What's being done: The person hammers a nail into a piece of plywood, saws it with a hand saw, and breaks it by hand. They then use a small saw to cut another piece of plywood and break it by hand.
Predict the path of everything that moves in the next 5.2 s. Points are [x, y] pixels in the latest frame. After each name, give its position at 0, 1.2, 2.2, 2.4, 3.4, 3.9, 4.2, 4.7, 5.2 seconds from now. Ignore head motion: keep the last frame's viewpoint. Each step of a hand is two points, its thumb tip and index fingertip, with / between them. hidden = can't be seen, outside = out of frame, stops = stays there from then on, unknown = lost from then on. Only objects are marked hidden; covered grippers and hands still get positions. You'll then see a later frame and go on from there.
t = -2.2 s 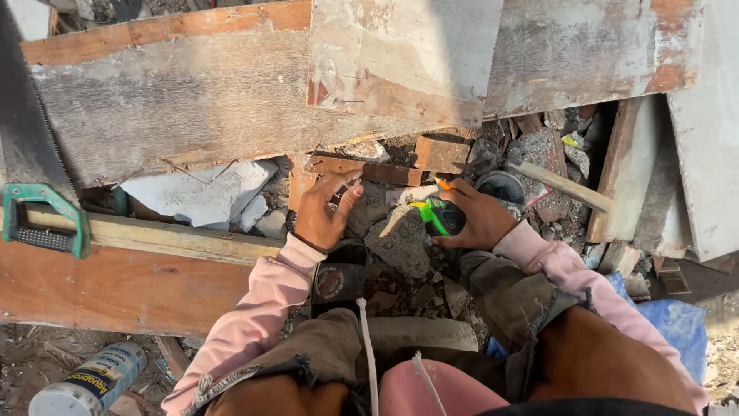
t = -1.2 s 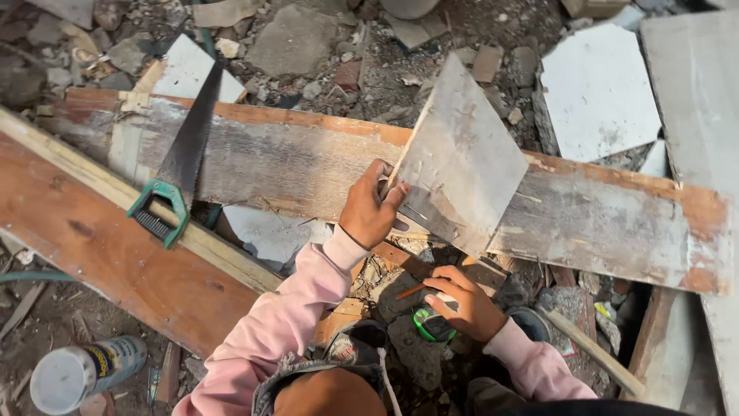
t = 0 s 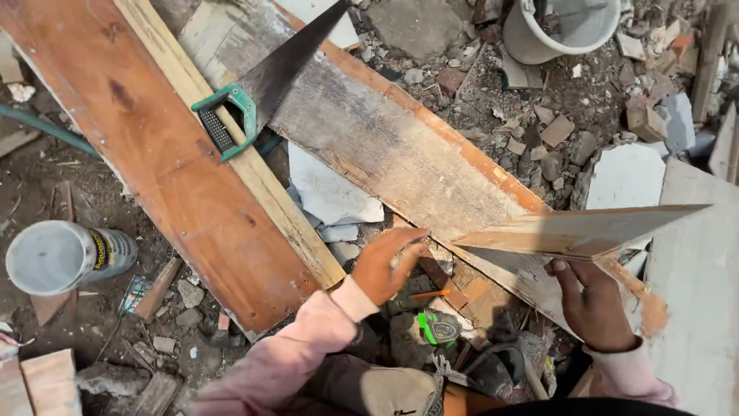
small whitish plywood piece: [577, 231] [533, 223] [505, 190] [534, 179] [534, 187] [534, 179] [589, 190] [511, 254] [503, 244]
claw hammer: hidden [269, 319] [496, 295] [546, 319] [551, 298] [519, 278] [530, 291] [505, 358] [478, 344]
left hand: [413, 256]/[415, 239] [258, 332]/[202, 324] [495, 159]/[465, 149] [533, 157]/[499, 141] [533, 157]/[527, 157] [527, 154]/[527, 147] [589, 191]/[601, 177] [498, 328]/[532, 304] [485, 254]/[485, 249]
right hand: [562, 268]/[555, 270] [446, 256]/[453, 226] [480, 300]/[466, 289] [536, 331]/[520, 313] [557, 296]/[536, 287] [529, 277]/[509, 262] [535, 298]/[513, 277] [554, 331]/[563, 333] [525, 315]/[509, 311]

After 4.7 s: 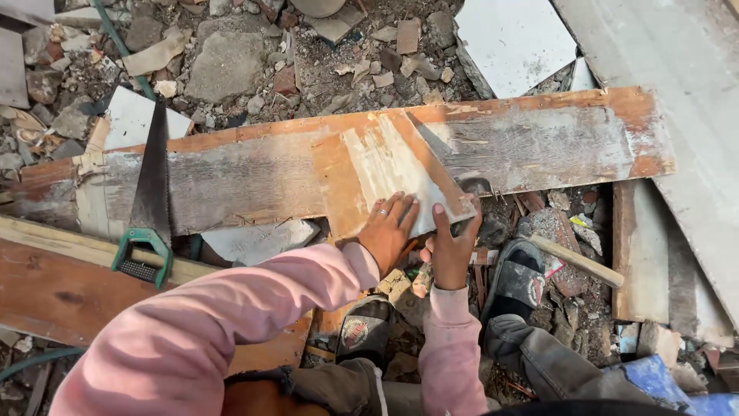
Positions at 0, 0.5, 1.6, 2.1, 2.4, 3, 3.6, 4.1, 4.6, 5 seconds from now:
small whitish plywood piece: [390, 176] [386, 167] [389, 181] [400, 169] [424, 163] [402, 146] [296, 123] [341, 139] stops
green-handled hand saw: [150, 202] [150, 202] [150, 202] [150, 202] [150, 202] [150, 202] [150, 202] [150, 202] [168, 198] [176, 192]
claw hammer: [436, 257] [423, 254] [416, 255] [473, 214] [509, 205] [472, 190] [437, 160] [454, 201] [451, 187] [451, 187]
left hand: [415, 240]/[417, 201] [357, 199]/[357, 195] [366, 261]/[375, 253] [360, 244]/[348, 240] [358, 248]/[350, 270] [284, 252]/[256, 226] [286, 212]/[286, 201] [226, 170]/[221, 168] [157, 249]/[135, 238] [176, 229]/[175, 240]
right hand: [442, 207]/[466, 195] [438, 208]/[430, 215] [449, 215]/[450, 213] [442, 216]/[456, 212] [434, 222]/[454, 206] [395, 211]/[407, 201] [428, 190]/[429, 168] [458, 238]/[469, 207] [418, 241]/[418, 228] [413, 244]/[420, 229]

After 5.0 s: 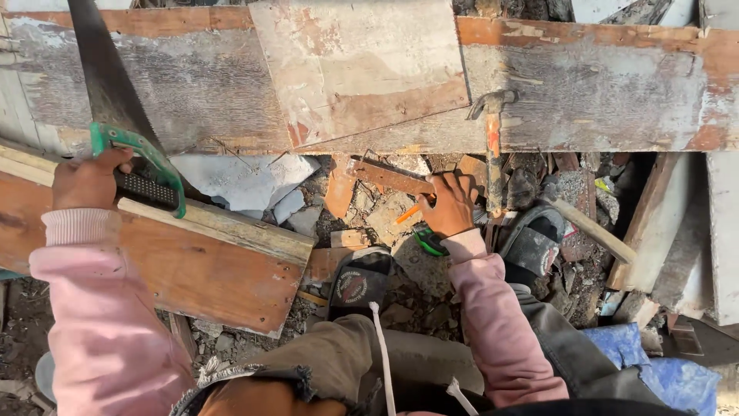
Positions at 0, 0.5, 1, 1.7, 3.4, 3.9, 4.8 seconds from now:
small whitish plywood piece: [364, 60] [364, 60] [360, 90] [373, 89] [365, 123] [387, 91] [430, 27]
green-handled hand saw: [115, 98] [386, 90] [489, 96] [511, 119] [508, 140] [639, 176] [561, 118]
left hand: [123, 152]/[124, 166] [427, 172]/[406, 166] [323, 93]/[293, 71] [277, 52]/[259, 57] [362, 81]/[314, 57] unknown
right hand: [422, 197]/[431, 181] [405, 231]/[425, 201] [485, 199]/[488, 197] [484, 200]/[484, 208] [481, 232]/[481, 238] [579, 213]/[577, 221] [508, 215]/[505, 217]

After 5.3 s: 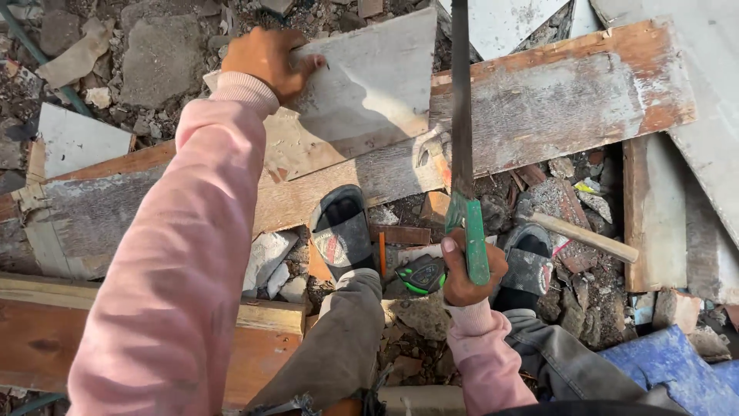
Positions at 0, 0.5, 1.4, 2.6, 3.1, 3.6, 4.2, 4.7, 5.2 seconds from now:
small whitish plywood piece: [341, 95] [389, 131] [378, 129] [387, 131] [387, 136] [380, 137] [383, 135] [382, 131] [386, 146]
green-handled hand saw: [463, 156] [404, 172] [391, 186] [396, 183] [400, 200] [395, 207] [393, 196] [399, 185] [400, 196]
left hand: [319, 55]/[303, 41] [357, 89]/[338, 90] [352, 79]/[325, 99] [358, 91]/[327, 103] [366, 90]/[338, 94] [360, 87]/[335, 99] [357, 89]/[338, 90] [359, 84]/[337, 86] [363, 90]/[343, 102]
right hand: [447, 239]/[450, 237] [408, 248]/[415, 260] [400, 245]/[408, 260] [396, 238]/[409, 260] [402, 258]/[412, 276] [400, 273]/[408, 287] [398, 254]/[408, 266] [405, 240]/[415, 256] [407, 254]/[418, 227]

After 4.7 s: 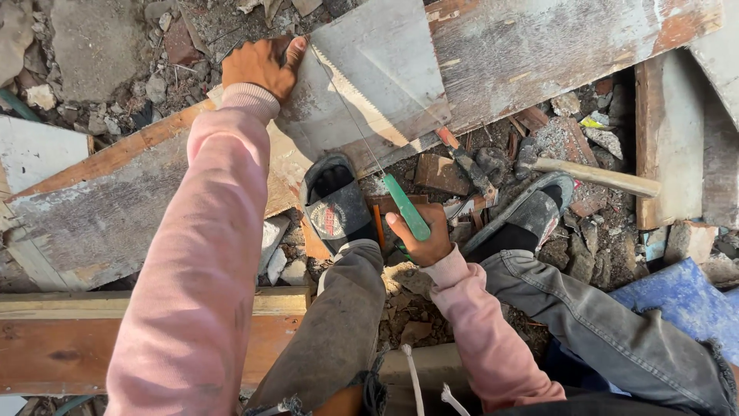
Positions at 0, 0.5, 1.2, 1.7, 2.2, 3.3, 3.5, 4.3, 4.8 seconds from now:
small whitish plywood piece: [346, 92] [354, 109] [355, 113] [354, 110] [360, 112] [356, 96] [352, 82] [351, 108] [350, 113]
green-handled hand saw: [372, 153] [376, 165] [343, 108] [353, 111] [360, 120] [342, 84] [334, 51] [360, 129] [383, 118]
left hand: [306, 41]/[285, 47] [314, 48]/[297, 65] [319, 54]/[307, 61] [325, 60]/[320, 69] [330, 53]/[325, 66] [322, 41]/[320, 55] [322, 37]/[318, 43] [308, 36]/[303, 72] [293, 61]/[291, 82]
right hand: [387, 212]/[402, 226] [392, 225]/[401, 194] [351, 168]/[364, 142] [363, 172]/[374, 149] [369, 169]/[378, 145] [349, 125]/[359, 100] [350, 106]/[359, 83] [376, 192]/[388, 167] [398, 183]/[408, 153]

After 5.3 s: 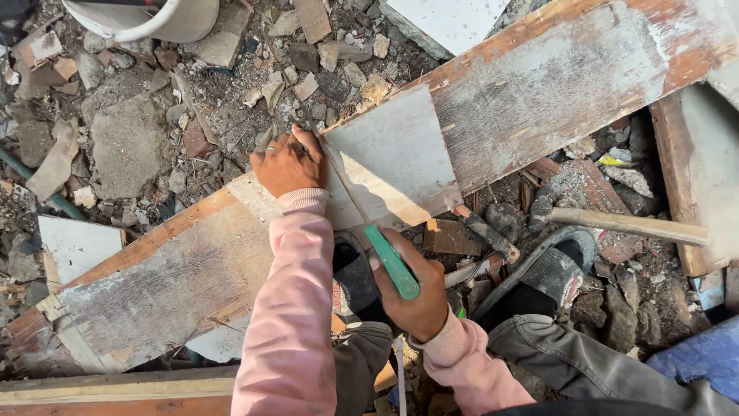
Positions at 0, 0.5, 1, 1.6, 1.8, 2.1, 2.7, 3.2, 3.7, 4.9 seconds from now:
small whitish plywood piece: [352, 171] [343, 171] [343, 179] [350, 178] [348, 170] [353, 173] [346, 170] [364, 162] [357, 147] [359, 147]
green-handled hand saw: [357, 206] [340, 200] [348, 236] [329, 262] [364, 244] [374, 237] [350, 211] [519, 266] [438, 287] [400, 283]
left hand: [293, 124]/[298, 149] [286, 122]/[296, 143] [293, 120]/[301, 139] [307, 120]/[311, 139] [312, 129]/[304, 131] [318, 128]/[308, 134] [317, 131]/[308, 131] [378, 206]/[351, 164] [371, 198]/[366, 181] [353, 195]/[339, 165]
right hand: [374, 257]/[382, 223] [358, 254]/[363, 223] [367, 285]/[367, 254] [368, 325]/[364, 294] [394, 328]/[400, 300] [390, 296]/[398, 295] [376, 280]/[389, 289] [541, 373]/[537, 384] [464, 373]/[476, 386] [413, 347]/[429, 360]

